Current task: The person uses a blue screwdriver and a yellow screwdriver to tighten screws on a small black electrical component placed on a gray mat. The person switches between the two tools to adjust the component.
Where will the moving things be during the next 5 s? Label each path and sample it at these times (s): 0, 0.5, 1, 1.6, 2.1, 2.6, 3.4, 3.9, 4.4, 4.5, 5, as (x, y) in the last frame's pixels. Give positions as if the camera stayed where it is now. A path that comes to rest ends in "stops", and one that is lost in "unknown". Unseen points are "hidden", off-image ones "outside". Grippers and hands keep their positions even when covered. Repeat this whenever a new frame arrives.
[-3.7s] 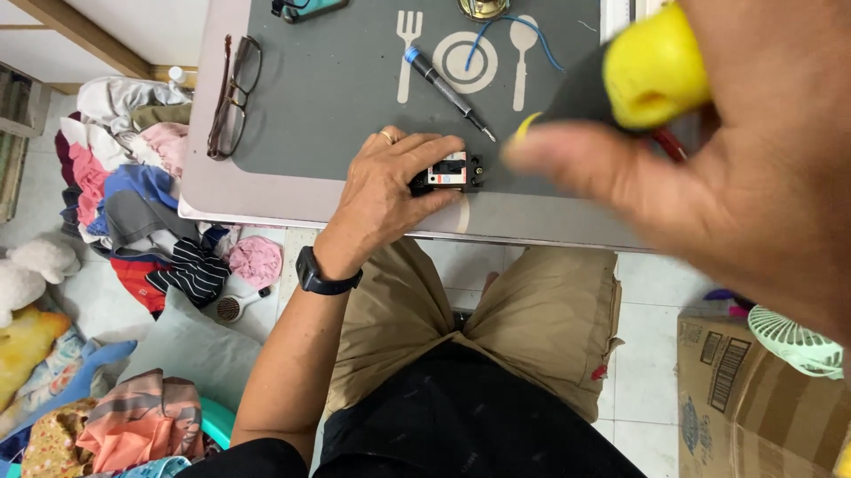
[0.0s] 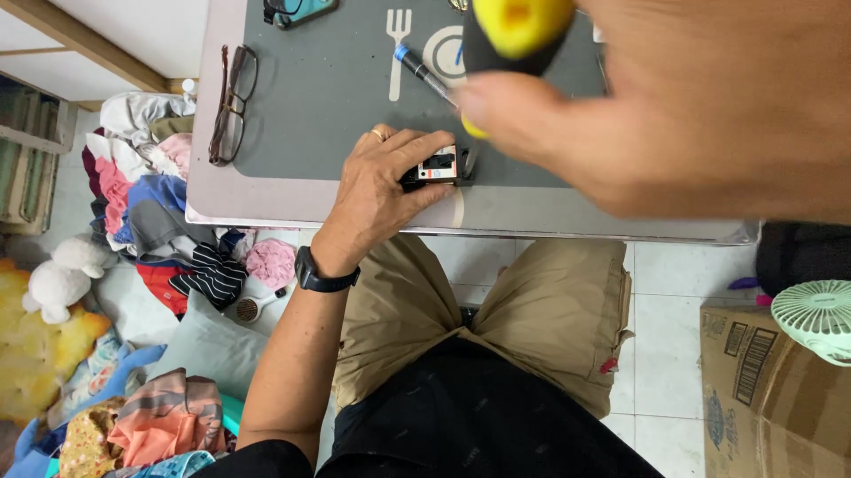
large yellow and black screwdriver: hidden hidden (514, 102) (521, 89) (569, 74) (664, 45) (537, 113) stops
small black screwdriver: hidden hidden hidden hidden (599, 98) (599, 98) (613, 107) (592, 155) (511, 163) (507, 162) (502, 144)

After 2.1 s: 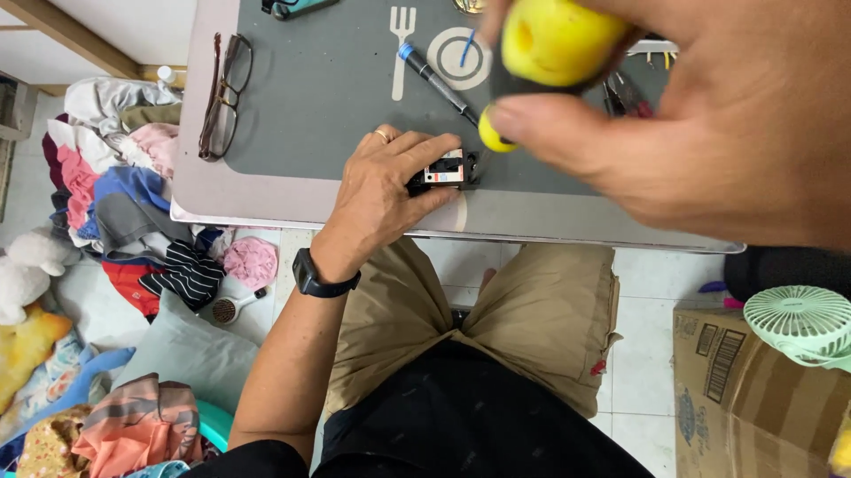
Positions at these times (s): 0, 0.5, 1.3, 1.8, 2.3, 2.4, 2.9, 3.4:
large yellow and black screwdriver: (568, 81) (668, 57) (540, 118) stops
small black screwdriver: (610, 101) (610, 101) (611, 114) (602, 161) (524, 167) (520, 166) (515, 148) (516, 151)

